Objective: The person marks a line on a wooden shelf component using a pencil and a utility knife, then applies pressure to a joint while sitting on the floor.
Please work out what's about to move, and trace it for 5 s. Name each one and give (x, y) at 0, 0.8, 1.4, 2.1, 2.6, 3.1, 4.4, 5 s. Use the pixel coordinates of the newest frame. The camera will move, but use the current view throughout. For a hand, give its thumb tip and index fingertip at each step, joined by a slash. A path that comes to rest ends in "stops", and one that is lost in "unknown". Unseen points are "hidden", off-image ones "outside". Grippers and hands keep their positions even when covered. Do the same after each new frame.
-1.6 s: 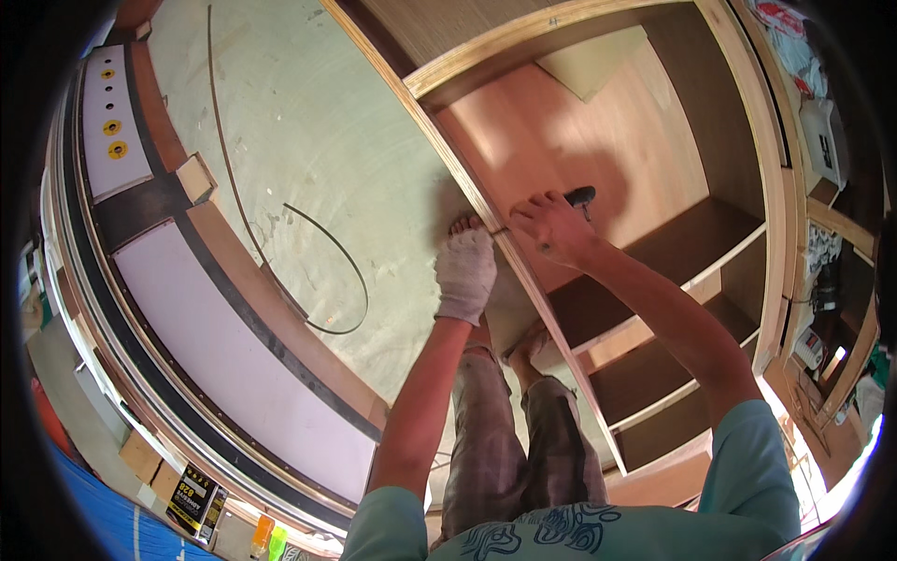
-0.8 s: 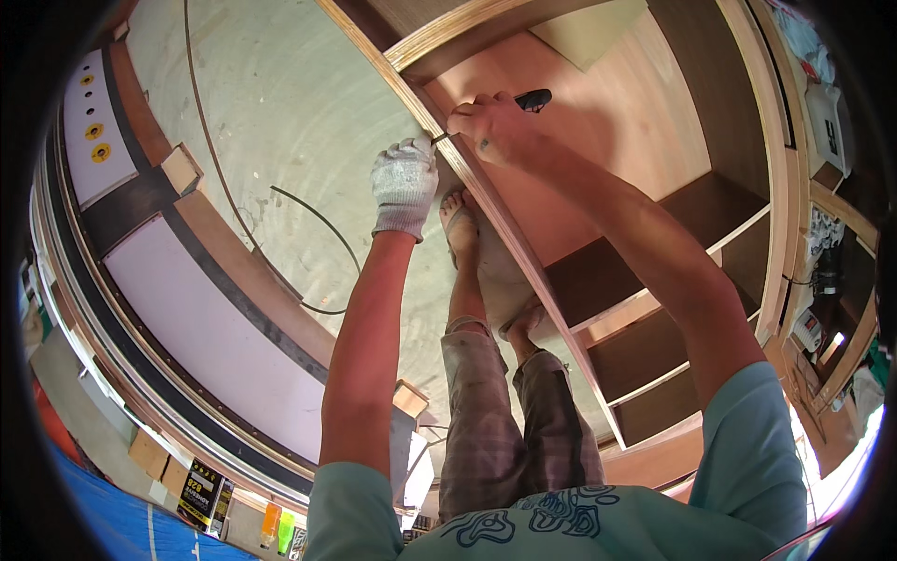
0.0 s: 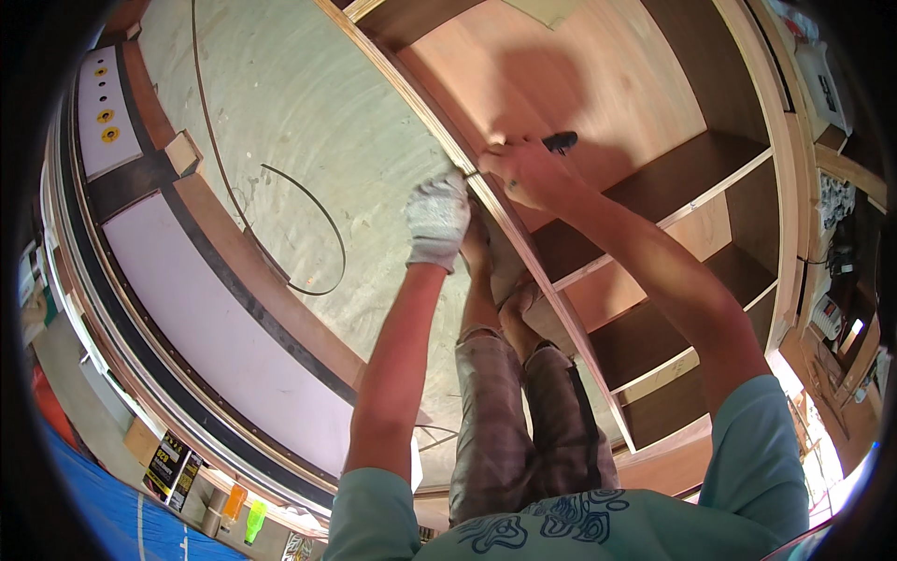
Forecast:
black-handled utility knife: (555, 143) (460, 24) (496, 62) (562, 158) (518, 77) (521, 102) (554, 146) (574, 187)
left hand: (465, 188)/(458, 179) (375, 80)/(369, 81) (408, 114)/(401, 113) (471, 193)/(464, 188) (426, 128)/(418, 130) (432, 152)/(424, 151) (464, 189)/(455, 185) (490, 230)/(481, 228)
right hand: (511, 178)/(491, 171) (411, 63)/(390, 60) (442, 103)/(418, 94) (503, 189)/(488, 181) (462, 115)/(448, 111) (465, 142)/(453, 136) (495, 184)/(484, 172) (525, 225)/(510, 213)

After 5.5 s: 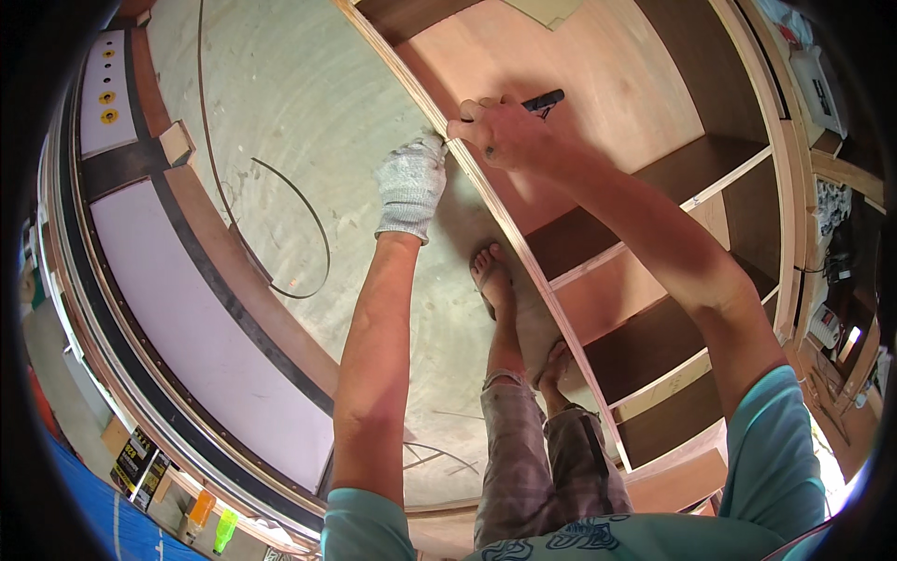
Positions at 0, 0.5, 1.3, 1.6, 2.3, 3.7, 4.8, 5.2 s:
black-handled utility knife: (537, 104) (578, 180) (578, 191) (500, 29) (547, 122) (573, 159) (603, 238) (595, 210)
left hand: (443, 149)/(434, 147) (482, 211)/(477, 210) (482, 231)/(473, 229) (402, 80)/(393, 82) (446, 156)/(438, 156) (476, 200)/(468, 199) (521, 280)/(512, 280) (507, 253)/(500, 251)
right hand: (484, 139)/(458, 133) (515, 209)/(501, 198) (521, 213)/(500, 204) (436, 66)/(414, 63) (482, 151)/(464, 146) (513, 195)/(494, 189) (555, 281)/(543, 277) (545, 248)/(531, 246)

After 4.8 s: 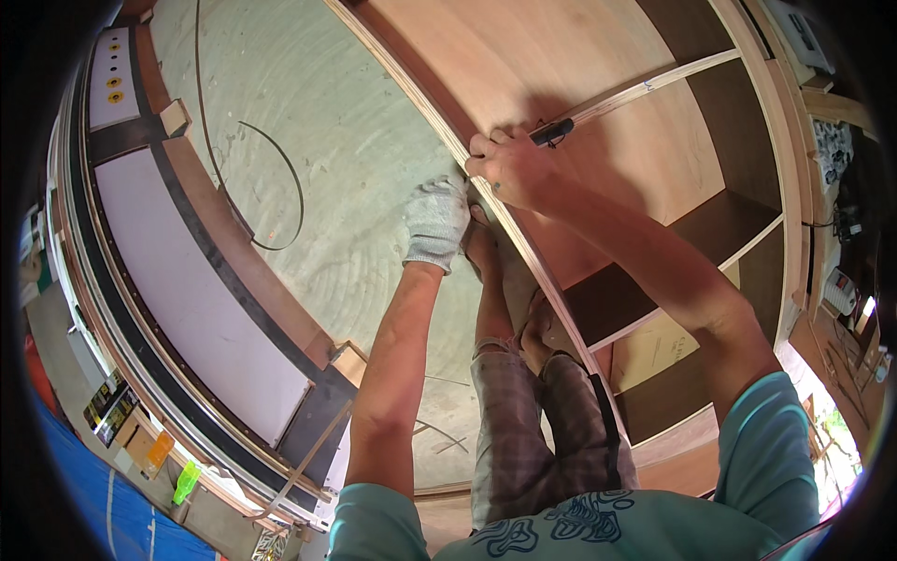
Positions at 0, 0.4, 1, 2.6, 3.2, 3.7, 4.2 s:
black-handled utility knife: (547, 133) (529, 100) (545, 134) (549, 131) (575, 176) (540, 115) (556, 144)
left hand: (464, 188)/(455, 189) (443, 156)/(437, 156) (456, 190)/(449, 189) (451, 173)/(450, 167) (484, 219)/(479, 218) (452, 162)/(446, 164) (467, 185)/(458, 185)
right hand: (494, 179)/(480, 174) (476, 140)/(460, 138) (490, 181)/(475, 171) (492, 171)/(475, 159) (521, 214)/(510, 210) (484, 160)/(470, 155) (498, 184)/(485, 179)

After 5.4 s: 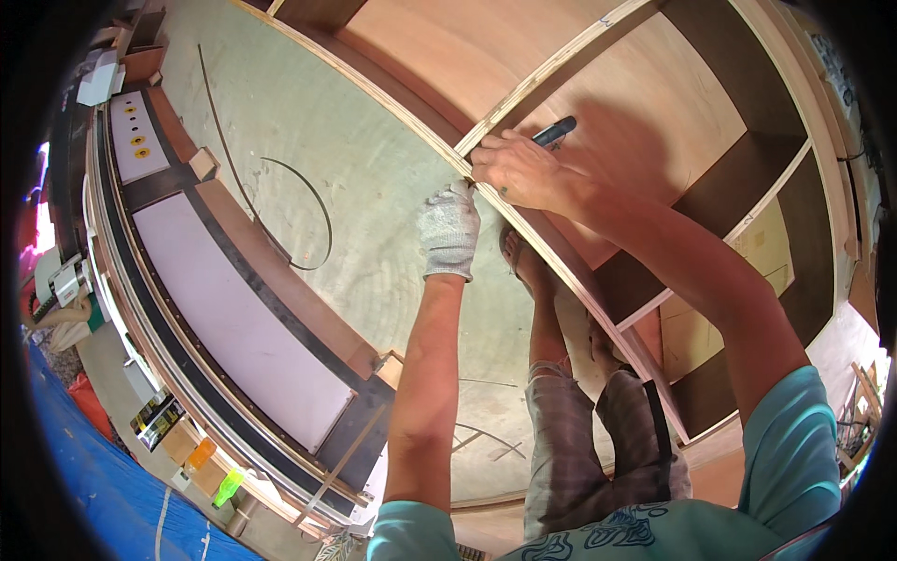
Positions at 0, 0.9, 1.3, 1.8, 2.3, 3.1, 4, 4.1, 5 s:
black-handled utility knife: (549, 135) (538, 119) (549, 133) (593, 183) (637, 248) (561, 147) (645, 258) (645, 265) (583, 169)
left hand: (467, 192)/(462, 192) (451, 177)/(446, 178) (462, 185)/(458, 187) (512, 234)/(506, 232) (551, 288)/(548, 291) (477, 199)/(471, 200) (570, 298)/(566, 294) (573, 301)/(569, 298) (498, 223)/(491, 221)
right hand: (494, 182)/(482, 180) (480, 168)/(468, 163) (492, 179)/(475, 175) (539, 232)/(528, 227) (587, 286)/(578, 279) (515, 193)/(493, 191) (600, 297)/(587, 292) (603, 300)/(590, 295) (535, 214)/(514, 212)

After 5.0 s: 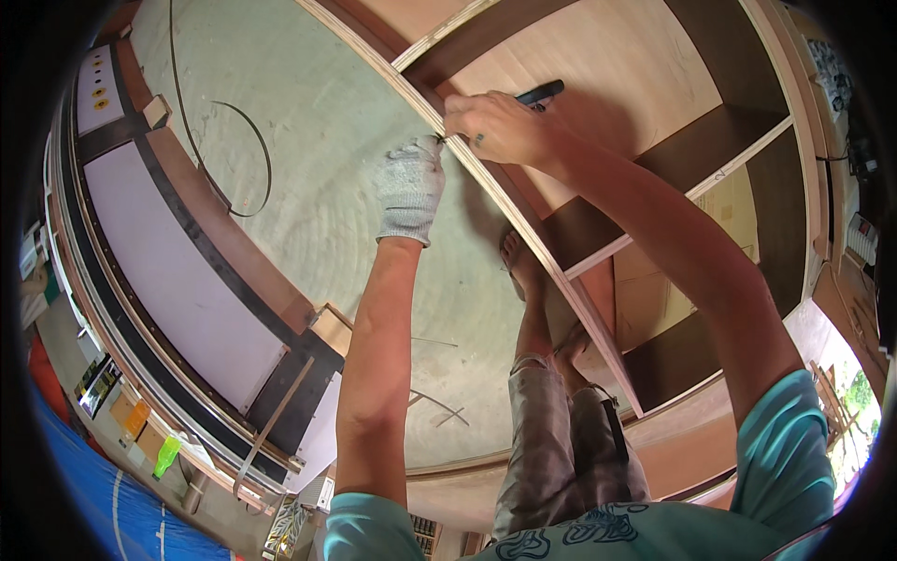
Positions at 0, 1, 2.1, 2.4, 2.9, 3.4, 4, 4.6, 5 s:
black-handled utility knife: (535, 95) (602, 182) (608, 201) (622, 225) (615, 209) (628, 240) (620, 216) (642, 281) (625, 226)
left hand: (436, 149)/(429, 148) (508, 233)/(500, 230) (519, 242)/(512, 240) (533, 262)/(529, 257) (528, 258)/(525, 253) (542, 283)/(539, 276) (535, 259)/(526, 259) (568, 312)/(563, 307) (534, 264)/(527, 261)
right hand: (477, 138)/(454, 134) (551, 225)/(532, 223) (557, 240)/(537, 233) (566, 259)/(554, 256) (563, 254)/(551, 250) (576, 285)/(571, 280) (566, 259)/(554, 254) (596, 315)/(589, 312) (570, 268)/(561, 262)

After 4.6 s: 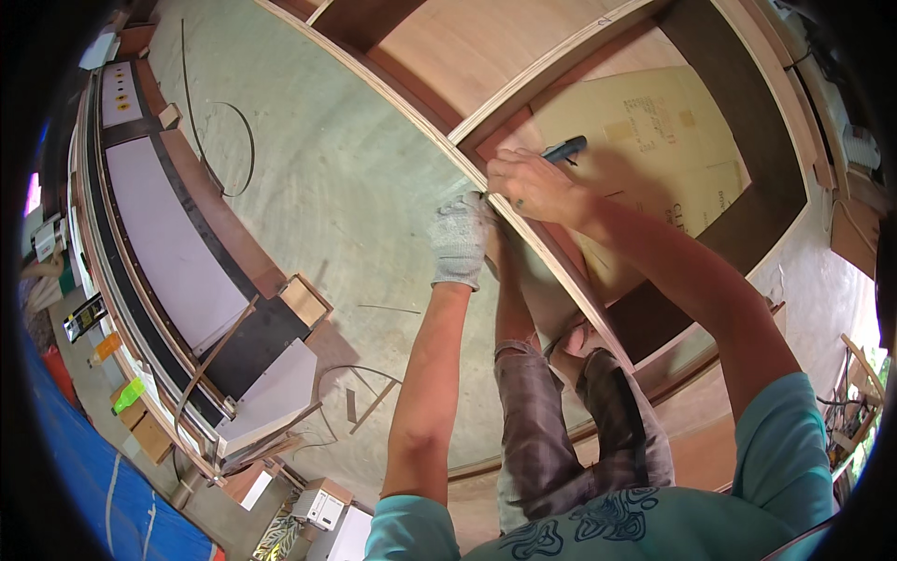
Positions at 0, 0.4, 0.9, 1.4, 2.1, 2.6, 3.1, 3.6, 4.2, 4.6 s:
black-handled utility knife: (559, 151) (510, 88) (510, 98) (562, 156) (520, 106) (505, 85) (527, 105) (492, 77) (519, 104) (548, 137)
left hand: (480, 202)/(476, 200) (426, 147)/(422, 148) (438, 156)/(430, 163) (479, 202)/(473, 203) (441, 162)/(434, 168) (414, 142)/(410, 146) (447, 166)/(440, 169) (413, 130)/(407, 137) (431, 151)/(425, 156) (462, 184)/(457, 187)
right hand: (510, 197)/(500, 193) (455, 135)/(444, 131) (464, 148)/(450, 146) (508, 198)/(498, 194) (466, 153)/(456, 149) (444, 127)/(433, 124) (471, 159)/(461, 151) (433, 121)/(427, 117) (461, 144)/(450, 139) (490, 178)/(481, 173)

